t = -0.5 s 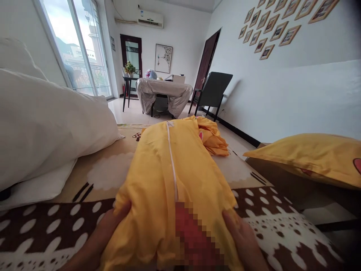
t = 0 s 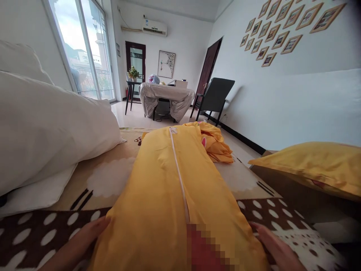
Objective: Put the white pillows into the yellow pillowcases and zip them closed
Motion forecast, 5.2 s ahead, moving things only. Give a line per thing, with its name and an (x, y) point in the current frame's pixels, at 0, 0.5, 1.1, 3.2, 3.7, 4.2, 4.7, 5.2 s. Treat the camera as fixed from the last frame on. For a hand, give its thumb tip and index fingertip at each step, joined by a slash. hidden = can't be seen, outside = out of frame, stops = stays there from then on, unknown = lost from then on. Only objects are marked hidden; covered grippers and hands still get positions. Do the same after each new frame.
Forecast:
pillow in a yellow zippered pillowcase: (176, 199) (176, 195) (173, 194) (177, 199) (174, 200) (219, 166) (218, 193) (169, 198)
left hand: (116, 213)/(120, 229) (130, 201)/(136, 219) (179, 239)/(181, 240) (123, 233)/(113, 256) unknown
right hand: (259, 220)/(248, 218) (200, 213)/(198, 190) (197, 231)/(192, 220) unknown

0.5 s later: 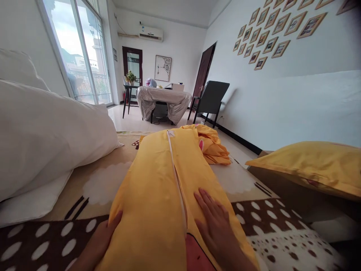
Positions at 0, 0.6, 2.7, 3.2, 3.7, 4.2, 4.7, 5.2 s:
pillow in a yellow zippered pillowcase: (174, 199) (171, 199) (176, 203) (172, 204) (214, 169) (214, 197) (167, 203) (171, 201)
left hand: (127, 208)/(133, 227) (176, 247)/(179, 247) (119, 242)/(109, 267) unknown
right hand: (198, 218)/(196, 194) (195, 237)/(190, 226) unknown

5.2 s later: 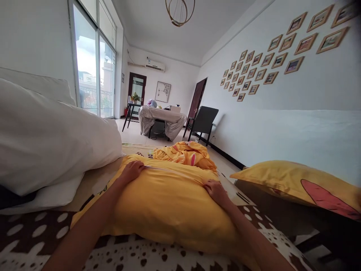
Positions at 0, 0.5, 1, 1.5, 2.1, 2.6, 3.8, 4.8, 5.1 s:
pillow in a yellow zippered pillowcase: (168, 199) (171, 192) (164, 200) (154, 195) (161, 190) (163, 194) (152, 192) (147, 192) (148, 194)
left hand: (145, 166)/(144, 170) (144, 141)/(142, 146) (133, 170)/(135, 169) (125, 167)/(126, 169) (125, 169)/(124, 171) (125, 172)/(125, 171) (120, 169)/(122, 173) (120, 170)/(123, 172) (118, 169)/(124, 169)
right hand: (204, 184)/(202, 187) (220, 162)/(219, 163) (194, 178)/(194, 177) (187, 174)/(186, 176) (201, 178)/(200, 181) (211, 183)/(209, 184) (131, 178)/(130, 180) (127, 170)/(128, 174) (127, 171)/(128, 174)

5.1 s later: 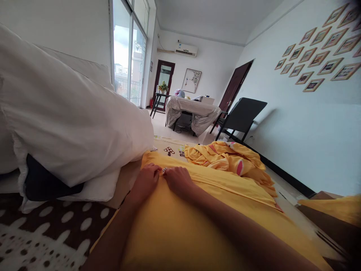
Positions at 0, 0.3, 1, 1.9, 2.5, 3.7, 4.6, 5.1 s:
pillow in a yellow zippered pillowcase: (196, 212) (195, 212) (195, 212) (199, 214) (207, 210) (205, 210) (208, 210) (208, 211)
left hand: (158, 171)/(164, 171) (160, 172)/(167, 174) (161, 173)/(165, 175) (160, 171)/(164, 171) (194, 179)/(196, 178) (188, 183)/(194, 178) (190, 184)/(197, 180) (194, 184)/(201, 186)
right hand: (167, 175)/(167, 177) (169, 175)/(167, 177) (178, 176)/(179, 178) (208, 183)/(209, 188) (213, 179)/(208, 181) (199, 180)/(201, 181) (209, 181)/(203, 178) (204, 181)/(202, 180)

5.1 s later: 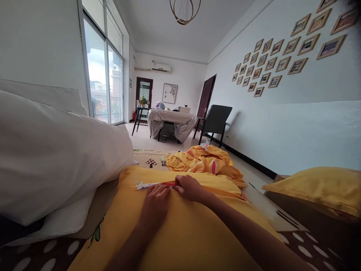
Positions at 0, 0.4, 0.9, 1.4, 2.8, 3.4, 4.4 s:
pillow in a yellow zippered pillowcase: (180, 215) (181, 215) (181, 216) (180, 217) (193, 211) (194, 211) (191, 212)
left hand: (166, 192)/(173, 193) (166, 192)/(175, 190) (166, 192)/(173, 193) (168, 192)/(172, 190) (225, 193)/(221, 197) (227, 191)/(223, 197) (224, 194)/(223, 198)
right hand: (177, 187)/(175, 187) (170, 185)/(172, 188) (185, 186)/(187, 189) (203, 190)/(205, 195) (236, 198)/(241, 204) (232, 196)/(235, 203) (248, 202)/(249, 206)

